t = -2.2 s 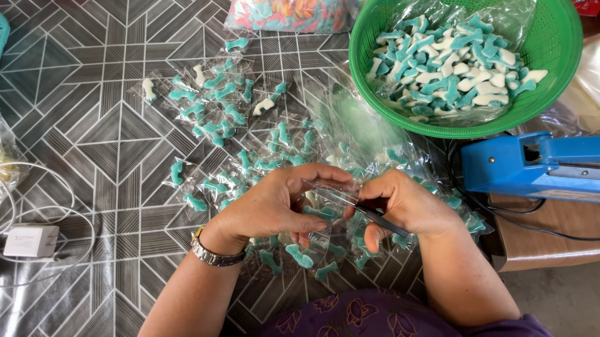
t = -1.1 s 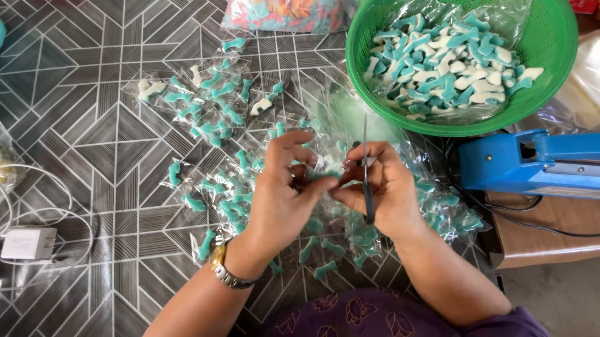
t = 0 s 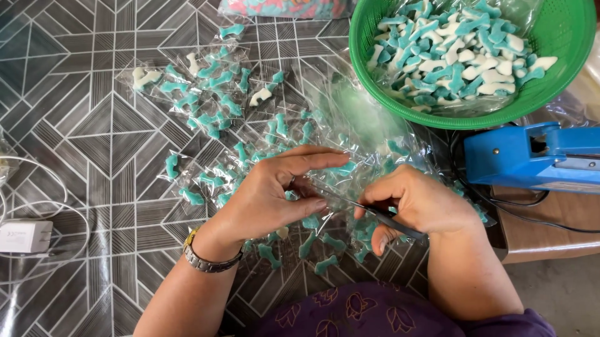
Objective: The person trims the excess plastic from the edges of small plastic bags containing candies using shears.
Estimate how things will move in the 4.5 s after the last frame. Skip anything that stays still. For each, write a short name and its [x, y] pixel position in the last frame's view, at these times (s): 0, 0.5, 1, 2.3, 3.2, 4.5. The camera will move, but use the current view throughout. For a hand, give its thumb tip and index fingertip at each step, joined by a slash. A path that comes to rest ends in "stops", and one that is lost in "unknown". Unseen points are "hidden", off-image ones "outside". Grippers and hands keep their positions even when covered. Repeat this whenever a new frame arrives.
black-handled scissors: [373, 213] [365, 213] [365, 214] [363, 204] [367, 207] [365, 213]
small clear bag with teal candy: [342, 169] [346, 180] [348, 181] hidden hidden hidden
small clear bag with teal candy: hidden hidden hidden [317, 148] [336, 166] [354, 184]
left hand: [327, 202]/[348, 159] [337, 212]/[357, 169] [339, 217]/[359, 167] [298, 193]/[322, 142] [321, 211]/[344, 154] [335, 227]/[361, 172]
right hand: [366, 250]/[361, 224] [363, 252]/[352, 224] [361, 256]/[357, 229] [355, 231]/[346, 211] [358, 244]/[349, 218] [358, 250]/[345, 223]

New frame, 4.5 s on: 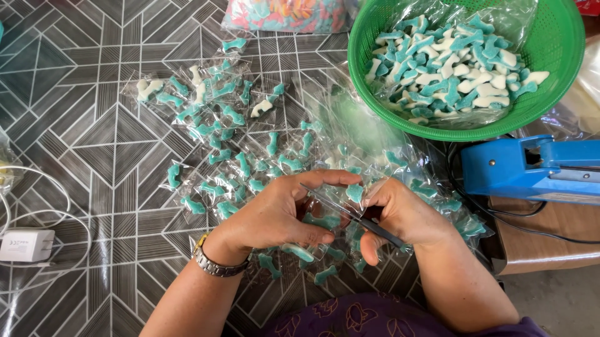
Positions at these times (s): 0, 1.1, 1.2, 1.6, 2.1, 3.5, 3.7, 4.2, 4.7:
black-handled scissors: [364, 222] [388, 167] [394, 168] [360, 218] [359, 220] [371, 208] [369, 207] [366, 206] [359, 210]
small clear bag with white and teal candy: hidden [325, 173] [314, 155] [327, 165] [332, 177] [245, 117] [180, 66] [159, 40] [159, 40]
left hand: [334, 236]/[360, 182] [316, 196]/[333, 167] [304, 192]/[322, 157] [311, 203]/[332, 165] [313, 213]/[338, 174] [258, 148]/[243, 103] [226, 131]/[227, 126] [268, 173]/[246, 149] [256, 145]/[239, 91]
right hand: [357, 259]/[345, 232] [360, 189]/[371, 154] [378, 197]/[369, 166] [355, 261]/[343, 226] [358, 264]/[344, 230] [368, 247]/[357, 220] [358, 250]/[356, 221] [352, 245]/[352, 218] [352, 237]/[348, 220]

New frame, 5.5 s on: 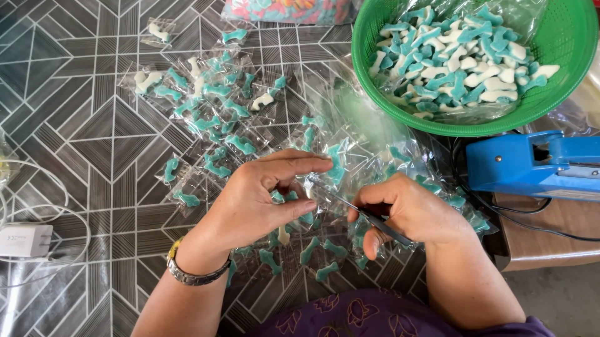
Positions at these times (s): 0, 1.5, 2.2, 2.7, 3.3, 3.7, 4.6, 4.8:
black-handled scissors: [366, 215] [363, 216] [370, 191] [394, 162] [377, 215] [373, 220] stops
small clear bag with teal candy: [334, 165] [350, 178] hidden hidden hidden hidden hidden hidden
small clear bag with teal candy: hidden hidden hidden [348, 161] [324, 171] [330, 176] stops
left hand: [315, 206]/[333, 165] [332, 217]/[349, 177] [232, 145]/[214, 100] [354, 199]/[351, 138] [321, 202]/[338, 142] [323, 208]/[336, 189] [318, 217]/[341, 189] [316, 215]/[339, 190]
right hand: [356, 254]/[355, 227] [355, 255]/[355, 231] [350, 239]/[344, 187] [362, 178]/[384, 148] [370, 256]/[369, 221] [369, 260]/[362, 228] [368, 262]/[359, 228] [368, 262]/[365, 230]

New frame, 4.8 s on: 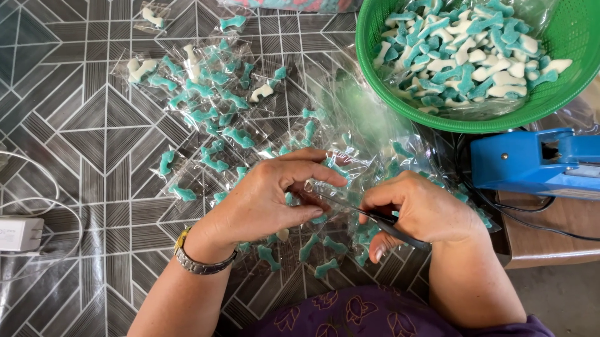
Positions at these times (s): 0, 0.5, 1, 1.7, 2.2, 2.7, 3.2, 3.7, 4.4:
black-handled scissors: [373, 218] [365, 217] [365, 217] [382, 202] [376, 206] [368, 204] [372, 213] [372, 214] [366, 214]
small clear bag with teal candy: hidden hidden hidden hidden [282, 147] [314, 143] [347, 167] [351, 170] [361, 180]
left hand: [318, 212]/[343, 186] [325, 218]/[347, 191] [330, 220]/[352, 192] [266, 157]/[269, 145] [276, 160]/[271, 142] [293, 167]/[309, 153] [324, 206]/[340, 172] [330, 206]/[345, 175] [335, 219]/[354, 185]
right hand: [370, 260]/[367, 227] [360, 258]/[362, 229] [359, 257]/[356, 228] [376, 251]/[369, 216] [367, 251]/[361, 217] [376, 222]/[354, 212] [359, 236]/[354, 225] [364, 241]/[356, 226] [361, 256]/[360, 231]

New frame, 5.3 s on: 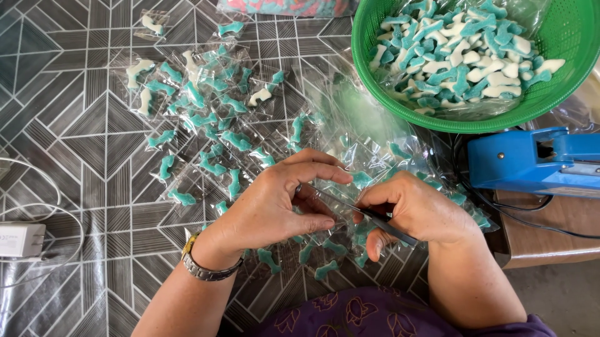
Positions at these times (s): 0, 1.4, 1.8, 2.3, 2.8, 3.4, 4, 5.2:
black-handled scissors: [366, 214] [362, 214] [363, 213] [383, 183] [402, 155] [380, 203] [374, 214] [364, 223]
small clear bag with teal candy: hidden hidden hidden hidden [350, 165] [318, 143] [340, 166] [347, 191]
left hand: [333, 224]/[353, 184] [336, 229]/[357, 185] [337, 230]/[357, 184] [268, 151]/[256, 95] [355, 203]/[347, 134] [307, 181]/[314, 146] [314, 202]/[343, 170] [333, 224]/[361, 187]
right hand: [360, 255]/[363, 230] [359, 256]/[355, 228] [359, 254]/[356, 228] [354, 210]/[360, 162] [364, 174]/[389, 137] [366, 241]/[357, 206] [369, 255]/[366, 226] [355, 262]/[357, 235]

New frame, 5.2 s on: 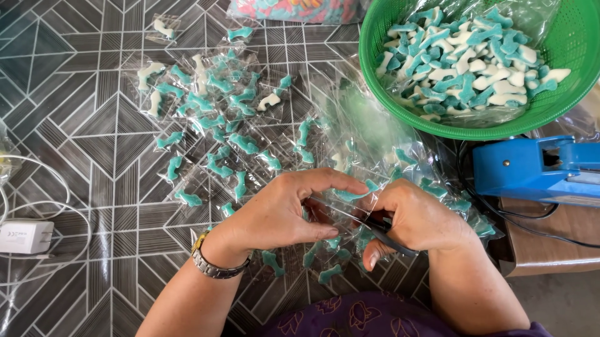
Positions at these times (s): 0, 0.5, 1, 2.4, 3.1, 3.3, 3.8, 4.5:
black-handled scissors: [369, 227] [373, 220] [398, 181] [394, 171] [416, 165] [410, 170] [394, 164] [377, 220]
small clear bag with teal candy: [353, 194] [330, 171] hidden hidden hidden hidden hidden hidden
small clear bag with white and teal candy: hidden hidden hidden [304, 147] [350, 165] [360, 162] [288, 131] [340, 162]
left hand: [339, 227]/[367, 191] [317, 214]/[341, 168] [294, 157]/[292, 164] [315, 159]/[293, 134] [325, 174]/[319, 166] [337, 185]/[341, 193] [284, 167]/[283, 124] [321, 219]/[352, 169]
right hand: [360, 265]/[362, 238] [370, 266]/[364, 231] [384, 209]/[379, 187] [365, 205]/[370, 166] [378, 181]/[402, 139] [368, 184]/[401, 148] [357, 168]/[388, 136] [373, 262]/[359, 227]

